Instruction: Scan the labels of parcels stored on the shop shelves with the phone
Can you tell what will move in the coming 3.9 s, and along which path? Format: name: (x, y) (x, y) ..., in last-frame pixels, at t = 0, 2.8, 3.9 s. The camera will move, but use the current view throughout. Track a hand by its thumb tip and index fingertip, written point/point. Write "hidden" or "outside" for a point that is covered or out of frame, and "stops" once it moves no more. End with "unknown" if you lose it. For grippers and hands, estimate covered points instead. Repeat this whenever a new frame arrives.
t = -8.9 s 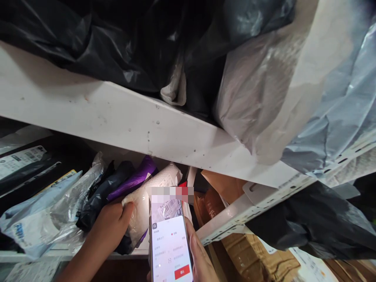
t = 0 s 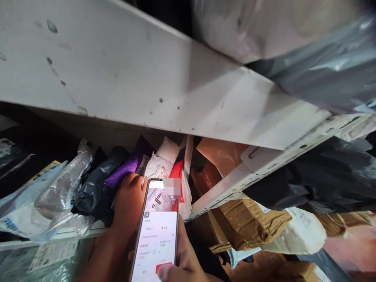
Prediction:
smartphone: (157, 231) (157, 227) (172, 223)
white padded parcel: (159, 167) (161, 156) (161, 156)
red and white parcel: (177, 176) (166, 176) (161, 171)
left hand: (144, 179)/(145, 187) (157, 175)/(158, 182) (153, 180)/(155, 187)
right hand: (158, 270)/(156, 214) (170, 256)/(154, 224) (186, 230)/(172, 197)

